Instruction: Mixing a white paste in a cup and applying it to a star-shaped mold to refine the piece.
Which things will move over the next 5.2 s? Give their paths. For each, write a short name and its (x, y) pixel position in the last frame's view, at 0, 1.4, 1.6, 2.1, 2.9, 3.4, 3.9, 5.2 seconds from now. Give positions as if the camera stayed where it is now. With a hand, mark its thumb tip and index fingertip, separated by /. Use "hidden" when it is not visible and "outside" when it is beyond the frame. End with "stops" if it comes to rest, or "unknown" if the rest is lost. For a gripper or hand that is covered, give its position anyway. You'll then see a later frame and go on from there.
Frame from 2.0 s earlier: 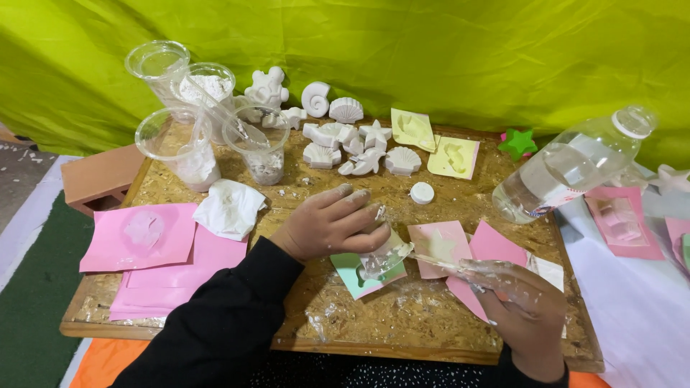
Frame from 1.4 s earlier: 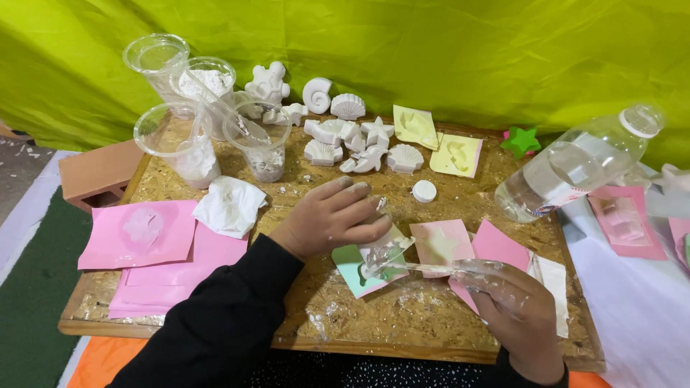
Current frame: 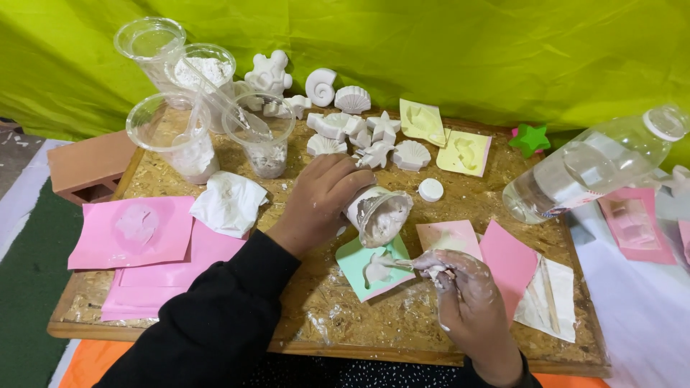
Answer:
small clear cup of white paste: (378, 214) (380, 219) (379, 218) (378, 222) (391, 245) (393, 244) (393, 245) (395, 252)
paste-coated wooden stick: (410, 265) (407, 269) (403, 270) (409, 263) (420, 258) (440, 260) (434, 262) (433, 265)
left hand: (377, 190)/(369, 178) (381, 201)/(375, 185) (372, 202)/(373, 184) (357, 211)/(381, 193) (395, 218)/(395, 212) (391, 212)/(389, 214) (391, 212)/(392, 214) (395, 223)/(398, 231)
right hand: (442, 286)/(434, 256) (441, 289)/(435, 265) (431, 287)/(419, 264) (442, 284)/(438, 257) (423, 285)/(425, 278) (452, 283)/(457, 277) (438, 287)/(449, 281) (440, 287)/(445, 279)

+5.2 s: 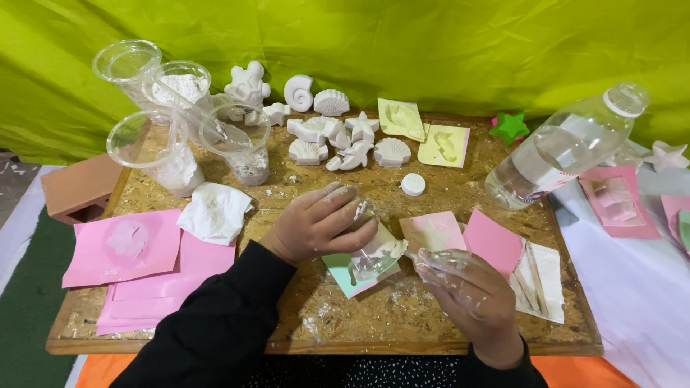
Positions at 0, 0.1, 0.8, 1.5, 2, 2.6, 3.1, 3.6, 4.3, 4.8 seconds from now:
small clear cup of white paste: (374, 247) (373, 247) (375, 251) (373, 247) (374, 248) (368, 241) (362, 222) (353, 202) (359, 196) (360, 197)
paste-coated wooden stick: (413, 257) (415, 261) (425, 263) (428, 258) (432, 263) (420, 265) (403, 274) (395, 271) (391, 263) (387, 256)
left hand: (373, 218)/(374, 226) (371, 216)/(374, 225) (377, 227)/(378, 229) (371, 220)/(369, 223) (374, 221)/(373, 226) (370, 219)/(367, 216) (355, 194)/(348, 185) (358, 196)/(346, 172) (354, 226)/(358, 172) (350, 227)/(360, 172)
right hand: (421, 277)/(425, 269) (429, 283)/(432, 275) (438, 284)/(445, 277) (444, 277)/(445, 272) (458, 280)/(457, 279) (455, 277)/(444, 270) (439, 282)/(427, 263) (418, 279)/(397, 260) (411, 278)/(397, 259) (407, 280)/(402, 259)

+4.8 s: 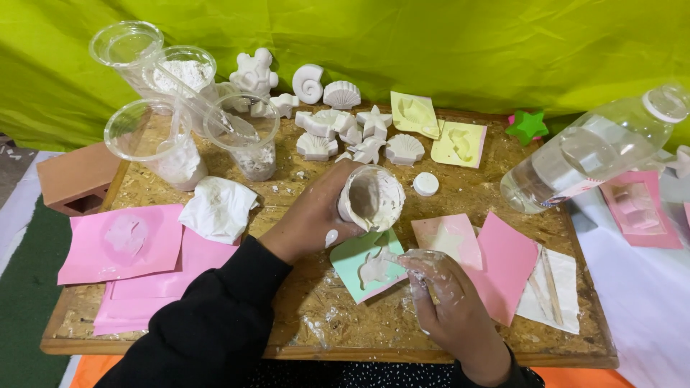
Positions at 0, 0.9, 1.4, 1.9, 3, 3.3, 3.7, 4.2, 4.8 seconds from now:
small clear cup of white paste: (371, 197) (369, 195) (367, 197) (369, 207) (387, 252) (387, 246) (389, 251) (385, 249) (396, 254)
paste-coated wooden stick: (397, 259) (393, 252) (392, 251) (399, 253) (415, 264) (415, 263) (408, 267) (415, 269) (431, 276)
left hand: (359, 228)/(372, 171) (362, 224)/(368, 166) (352, 230)/(365, 164) (344, 231)/(371, 177) (386, 222)/(401, 225) (397, 232)/(393, 212) (399, 239)/(395, 217) (380, 221)/(383, 210) (398, 229)/(391, 219)
right hand: (418, 285)/(413, 263) (417, 279)/(401, 254) (421, 280)/(404, 253) (424, 277)/(414, 254) (428, 275)/(414, 270) (426, 277)/(423, 278) (423, 281)/(414, 279) (429, 283)/(430, 280) (442, 290)/(453, 289)

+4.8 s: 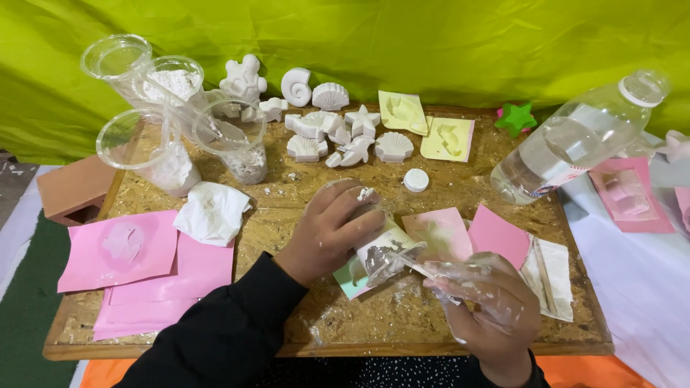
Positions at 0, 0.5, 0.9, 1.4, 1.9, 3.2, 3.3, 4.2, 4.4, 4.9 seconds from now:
small clear cup of white paste: (385, 249) (385, 246) (381, 237) (380, 242) (380, 248) (380, 253) (381, 253) (377, 245) (371, 233) (361, 217)
paste-coated wooden stick: (420, 268) (428, 267) (437, 253) (434, 263) (431, 264) (432, 279) (433, 274) (433, 280) (420, 283) (410, 269)
left hand: (386, 225)/(379, 215) (382, 219)/(378, 223) (377, 214)/(373, 215) (373, 210)/(374, 222) (381, 221)/(379, 231) (383, 225)/(382, 231) (384, 226)/(383, 234) (375, 212)/(379, 225) (371, 205)/(372, 213) (369, 201)/(349, 179)
right hand: (431, 282)/(441, 280) (432, 272)/(437, 265) (446, 262)/(457, 262) (455, 274)/(456, 267) (455, 267)/(450, 271) (453, 294)/(449, 289) (452, 291)/(450, 286) (460, 298)/(456, 290) (441, 301)/(438, 291) (443, 290)/(435, 281)

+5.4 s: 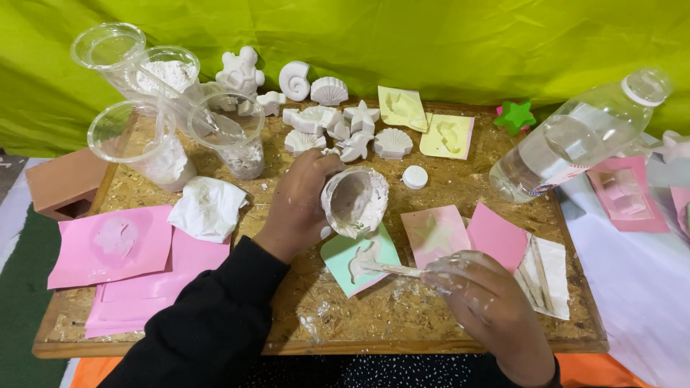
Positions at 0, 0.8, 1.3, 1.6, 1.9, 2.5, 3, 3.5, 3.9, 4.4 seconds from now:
small clear cup of white paste: (355, 202) (354, 197) (357, 208) (364, 215) (383, 237) (377, 241) (375, 248) (364, 238) (367, 232) (371, 229)
paste-coated wooden stick: (408, 271) (408, 258) (413, 260) (433, 253) (406, 242) (391, 252) (397, 267) (400, 267) (413, 249) (433, 250)
left hand: (356, 192)/(342, 169) (350, 195)/(345, 164) (356, 196)/(355, 174) (366, 205)/(363, 180) (391, 224)/(382, 201) (384, 225)/(380, 206) (377, 213)/(374, 208) (356, 207)/(346, 202) (360, 202)/(353, 200) (371, 195)/(362, 197)
right hand: (435, 285)/(427, 277) (446, 280)/(429, 267) (453, 283)/(432, 268) (497, 281)/(471, 278) (418, 254)/(423, 246) (428, 269)/(415, 265) (417, 279)/(404, 270) (424, 274)/(409, 273) (433, 258)/(427, 254) (459, 255)/(458, 254)

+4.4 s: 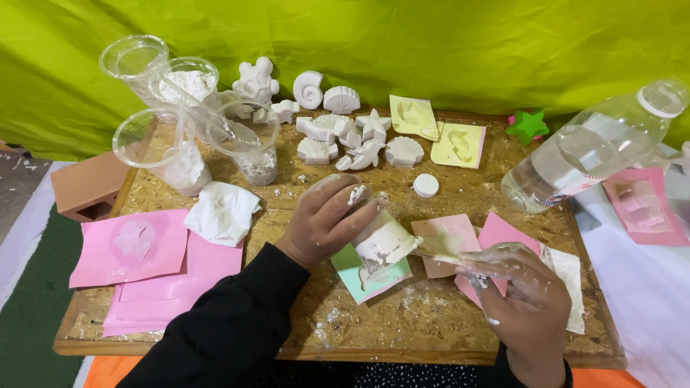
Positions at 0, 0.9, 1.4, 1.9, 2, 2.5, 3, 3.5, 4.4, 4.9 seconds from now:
small clear cup of white paste: (383, 237) (383, 236) (377, 231) (358, 187) (355, 180) (357, 179) stops
paste-coated wooden stick: (444, 259) (439, 262) (424, 269) (415, 271) (413, 271) (414, 264) (413, 259) (405, 259) (397, 254) (402, 254)
left hand: (383, 204)/(375, 205) (384, 209)/(381, 206) (378, 200)/(372, 196) (357, 199)/(346, 162) (363, 206)/(347, 158) (359, 206)/(348, 155) (363, 206)/(347, 156) (365, 206)/(349, 155) (371, 205)/(350, 159) (372, 207)/(353, 161)
right hand: (471, 265)/(470, 264) (471, 270)/(474, 263) (464, 274)/(456, 266) (455, 281)/(434, 274) (455, 284)/(432, 272) (436, 273)/(429, 258) (435, 276)/(428, 258) (429, 282)/(420, 261) (434, 286)/(422, 263) (438, 287)/(427, 266)

